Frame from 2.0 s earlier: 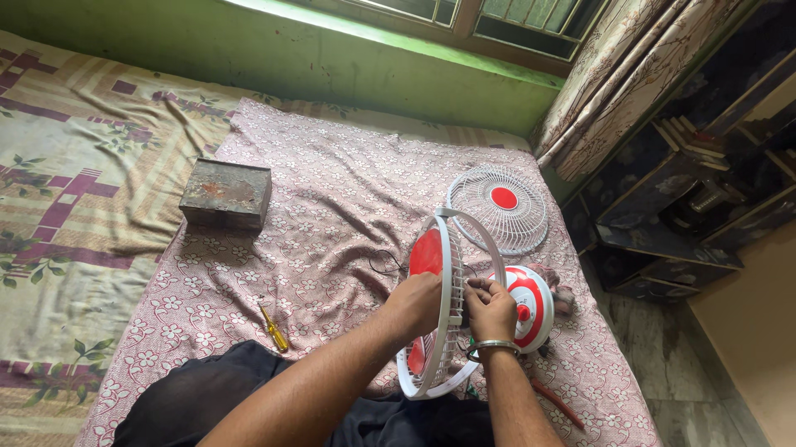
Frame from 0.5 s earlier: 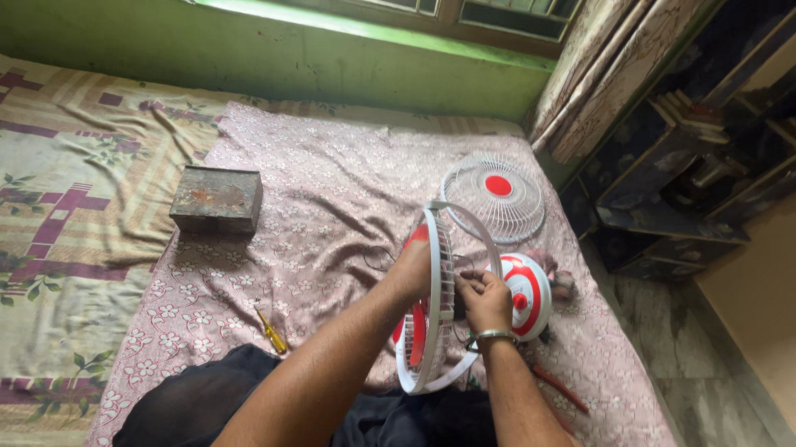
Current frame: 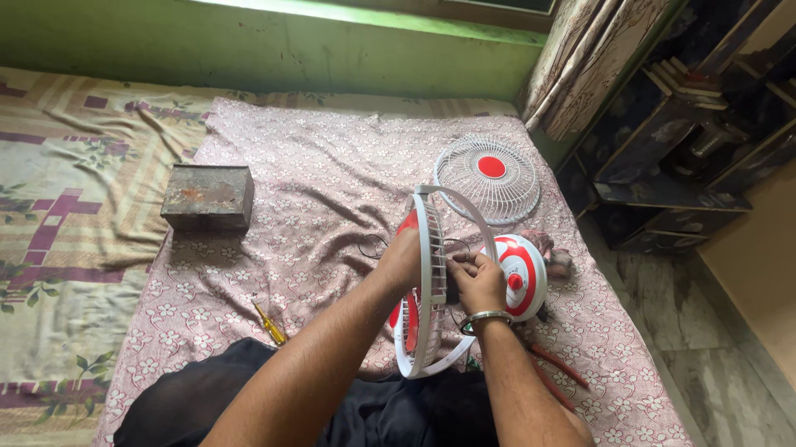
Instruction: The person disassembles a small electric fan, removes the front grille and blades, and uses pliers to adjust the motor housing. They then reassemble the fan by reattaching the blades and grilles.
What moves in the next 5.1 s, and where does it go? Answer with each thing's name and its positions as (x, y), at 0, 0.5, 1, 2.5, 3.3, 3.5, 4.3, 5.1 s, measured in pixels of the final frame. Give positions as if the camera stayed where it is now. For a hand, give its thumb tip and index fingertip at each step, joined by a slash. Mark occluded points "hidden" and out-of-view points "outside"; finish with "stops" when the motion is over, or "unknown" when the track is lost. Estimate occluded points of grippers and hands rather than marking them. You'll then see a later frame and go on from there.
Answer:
left hand: (437, 262)/(430, 258) (440, 263)/(434, 258) (442, 281)/(436, 272) (435, 303)/(432, 299) (434, 283)/(431, 280) (440, 280)/(430, 276) (437, 266)/(428, 265) (437, 264)/(428, 262)

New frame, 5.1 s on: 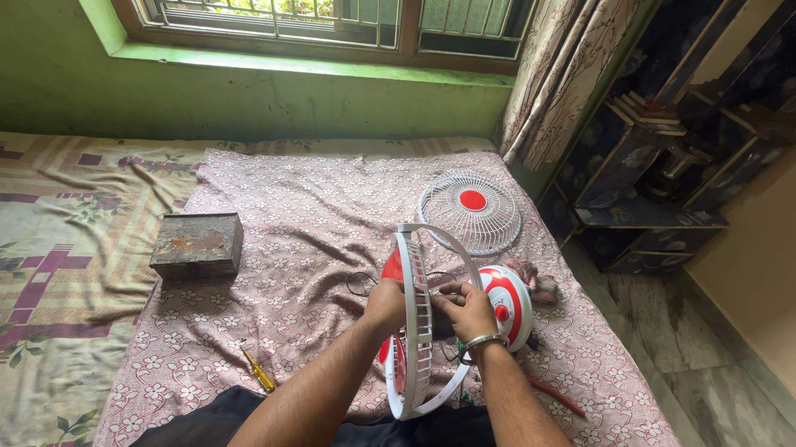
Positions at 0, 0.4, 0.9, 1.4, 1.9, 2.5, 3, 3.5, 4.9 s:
white and red electric fan body: (425, 320) (423, 320) (424, 317) (413, 317) (340, 318) (333, 324) (331, 325) (330, 324) (367, 314)
left hand: (421, 299)/(413, 298) (413, 306)/(408, 300) (419, 337)/(421, 329) (410, 276)/(378, 263) (297, 290)/(275, 296) (279, 300)/(265, 297) (277, 299)/(263, 297) (276, 304)/(266, 301) (329, 329)/(295, 317)
right hand: (434, 298)/(438, 292) (438, 299)/(438, 286) (433, 294)/(433, 285) (425, 294)/(426, 285) (413, 351)/(418, 357) (388, 309)/(400, 284) (451, 285)/(447, 260) (379, 321)/(390, 324) (426, 281)/(431, 273)

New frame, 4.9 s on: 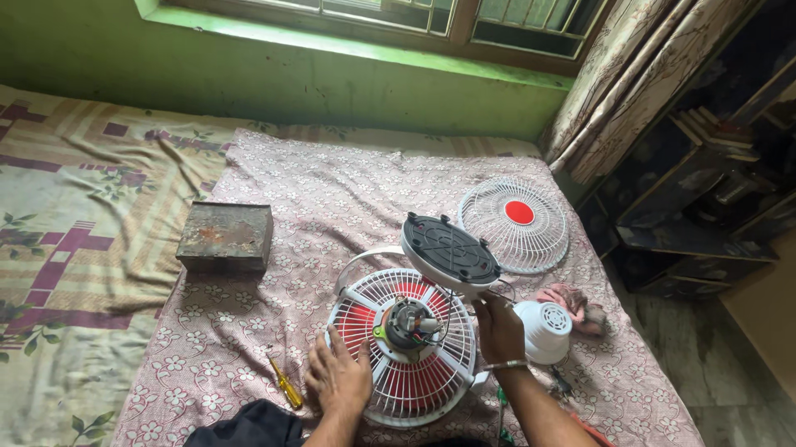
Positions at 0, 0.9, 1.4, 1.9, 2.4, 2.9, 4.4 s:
left hand: (363, 342)/(326, 325) (362, 343)/(330, 327) (360, 335)/(331, 323) (348, 325)/(319, 312) (341, 321)/(313, 315) (340, 322)/(315, 312) (283, 393)/(282, 388)
right hand: (478, 304)/(481, 295) (475, 288)/(475, 289) (490, 315)/(496, 312) (519, 335)/(531, 321) (537, 332)/(561, 308) (541, 344)/(568, 317) (511, 379)/(520, 368)

